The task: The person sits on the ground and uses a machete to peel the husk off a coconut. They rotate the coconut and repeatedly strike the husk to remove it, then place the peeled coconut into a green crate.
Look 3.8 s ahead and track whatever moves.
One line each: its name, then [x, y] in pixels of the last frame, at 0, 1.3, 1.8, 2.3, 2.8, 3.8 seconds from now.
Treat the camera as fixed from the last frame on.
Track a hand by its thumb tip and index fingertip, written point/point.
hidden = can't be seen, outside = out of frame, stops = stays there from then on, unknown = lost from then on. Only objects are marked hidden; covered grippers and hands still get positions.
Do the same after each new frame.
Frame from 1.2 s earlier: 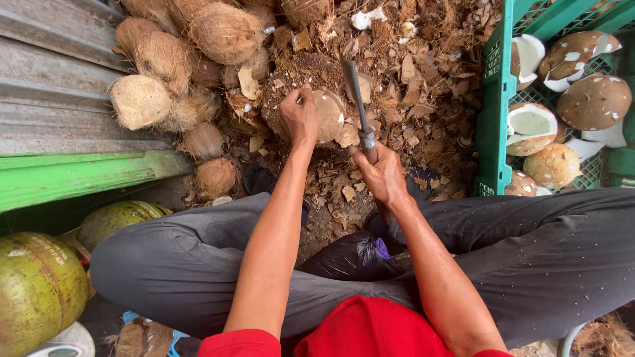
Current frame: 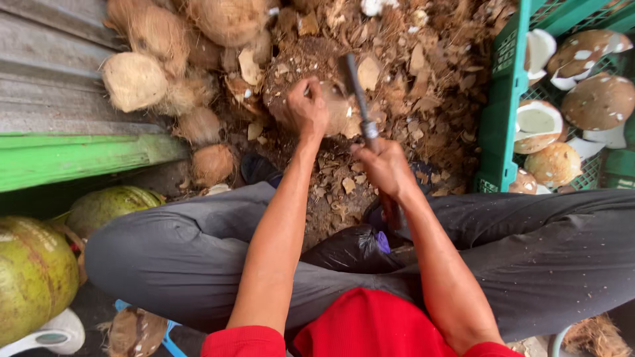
machete: [368, 126] [371, 107] [353, 119] [352, 115] [342, 122] [343, 114]
partly shelled brown coconut: [323, 109] [317, 89] [310, 87] [305, 92] [302, 87] [293, 95]
left hand: [317, 80]/[320, 84] [307, 62]/[314, 73] [309, 65]/[294, 55] [302, 63]/[303, 64] [300, 57]/[297, 55] [289, 66]/[276, 71]
right hand: [355, 149]/[366, 165] [350, 122]/[356, 137] [341, 138]/[353, 145] [340, 115]/[346, 133] [328, 132]/[338, 145] [332, 125]/[341, 140]

